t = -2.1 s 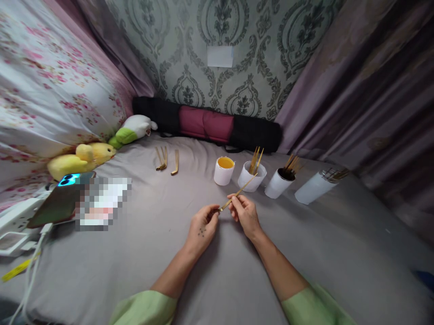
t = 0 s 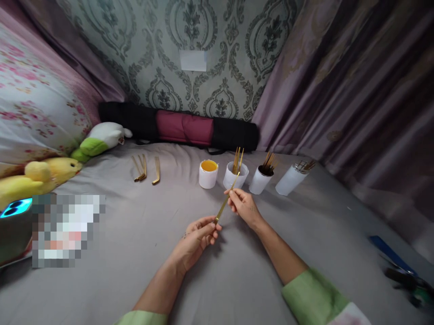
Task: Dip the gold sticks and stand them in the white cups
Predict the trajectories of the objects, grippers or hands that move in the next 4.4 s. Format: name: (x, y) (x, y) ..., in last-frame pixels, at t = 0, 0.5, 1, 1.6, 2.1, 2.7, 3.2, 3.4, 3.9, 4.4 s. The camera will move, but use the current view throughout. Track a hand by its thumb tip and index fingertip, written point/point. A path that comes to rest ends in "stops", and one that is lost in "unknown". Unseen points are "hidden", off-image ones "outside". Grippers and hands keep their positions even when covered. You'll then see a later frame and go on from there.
gold stick with bent tip: (228, 198) (228, 200) (229, 200) (230, 200) (236, 193) (255, 166) (262, 159) (261, 160) (252, 161) (246, 165)
left hand: (217, 225)/(219, 219) (217, 226)/(218, 219) (217, 226)/(218, 219) (216, 224)/(217, 218) (212, 220)/(214, 216) (208, 218)/(211, 214) stops
right hand: (231, 192)/(225, 194) (239, 182)/(232, 184) (245, 176)/(239, 179) (249, 175)/(243, 180) (259, 168)/(253, 173) (284, 144)/(278, 151) (290, 138)/(282, 143) (285, 138)/(277, 143) (268, 139)/(262, 143) (254, 143)/(250, 148)

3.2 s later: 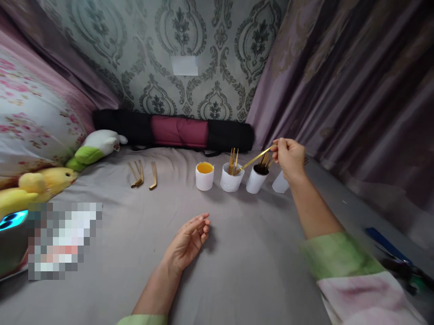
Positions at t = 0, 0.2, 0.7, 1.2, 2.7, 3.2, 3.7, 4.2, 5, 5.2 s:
gold stick with bent tip: (256, 159) (254, 159) (246, 161) (240, 165) (237, 166) (237, 165) hidden hidden hidden hidden
right hand: (281, 137)/(274, 142) (276, 137)/(270, 142) (260, 138)/(255, 143) (247, 144)/(244, 149) (238, 149)/(236, 151) (239, 150)/(236, 150) (240, 151)/(238, 148) (244, 150)/(243, 147) (244, 162)/(239, 164) (231, 176)/(228, 178)

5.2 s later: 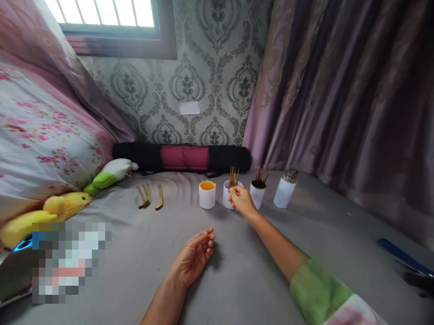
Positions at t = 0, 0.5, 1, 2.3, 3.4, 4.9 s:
right hand: (231, 190)/(228, 192) (219, 207)/(216, 215) (219, 210)/(218, 218) stops

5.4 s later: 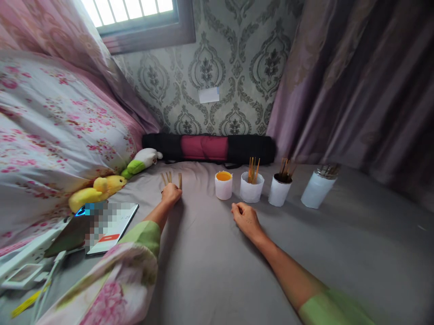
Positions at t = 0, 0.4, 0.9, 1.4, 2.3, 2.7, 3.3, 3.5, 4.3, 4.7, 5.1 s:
gold stick with bent tip: (180, 183) (180, 184) (183, 185) (188, 187) (198, 195) (200, 194) (202, 189) (204, 185) (222, 186) (228, 188) (232, 198)
left hand: (178, 192)/(180, 191) (178, 190)/(180, 191) (185, 187)/(186, 187) (191, 191)/(191, 188) (203, 200)/(204, 197) (209, 206)/(210, 202) (212, 209)/(212, 204) (212, 211)/(213, 204) (215, 215)/(220, 208) (215, 217)/(221, 209) (215, 220)/(222, 212)
right hand: (234, 205)/(232, 213) (234, 205)/(232, 213) (234, 205)/(232, 213) (234, 205)/(232, 213) (234, 205)/(232, 213) (234, 205)/(232, 213) (234, 206)/(231, 213) (234, 206)/(231, 212) (232, 206)/(227, 209) (232, 206)/(226, 207) (230, 207)/(227, 205)

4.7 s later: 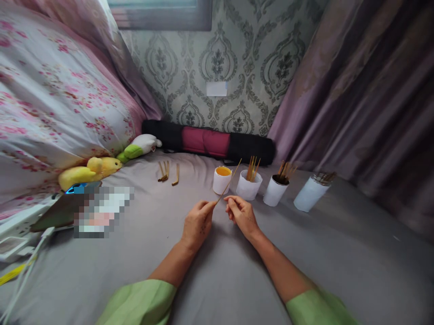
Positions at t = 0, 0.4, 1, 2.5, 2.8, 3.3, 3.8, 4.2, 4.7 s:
gold stick with bent tip: (229, 182) (232, 192) (233, 195) (236, 196) (237, 196) (237, 196) (235, 197) stops
left hand: (212, 209)/(219, 203) (212, 212)/(219, 205) (212, 214)/(220, 208) (218, 218)/(224, 214) (219, 221)/(223, 213) (219, 218)/(223, 212) (220, 220)/(223, 214) stops
right hand: (230, 200)/(224, 201) (228, 201)/(225, 199) (230, 199)/(224, 200) (232, 199)/(228, 201) (232, 199)/(229, 202) (232, 200)/(230, 202) (231, 201)/(227, 202) (235, 191)/(231, 195) (252, 176)/(248, 181)

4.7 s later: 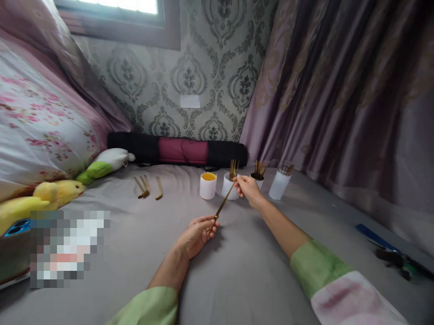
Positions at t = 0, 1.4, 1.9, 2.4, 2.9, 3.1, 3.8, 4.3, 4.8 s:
gold stick with bent tip: (226, 199) (247, 164) (242, 170) (240, 172) (239, 173) (238, 173) (237, 174) hidden hidden
left hand: (216, 223)/(217, 217) (210, 215)/(213, 212) stops
right hand: (236, 176)/(234, 181) (262, 139)/(259, 146) (249, 150)/(246, 154) (245, 156)/(242, 159) (242, 161)/(240, 164) (241, 162)/(239, 165) (239, 164)/(238, 168) (243, 161)/(241, 165) (248, 163)/(245, 168)

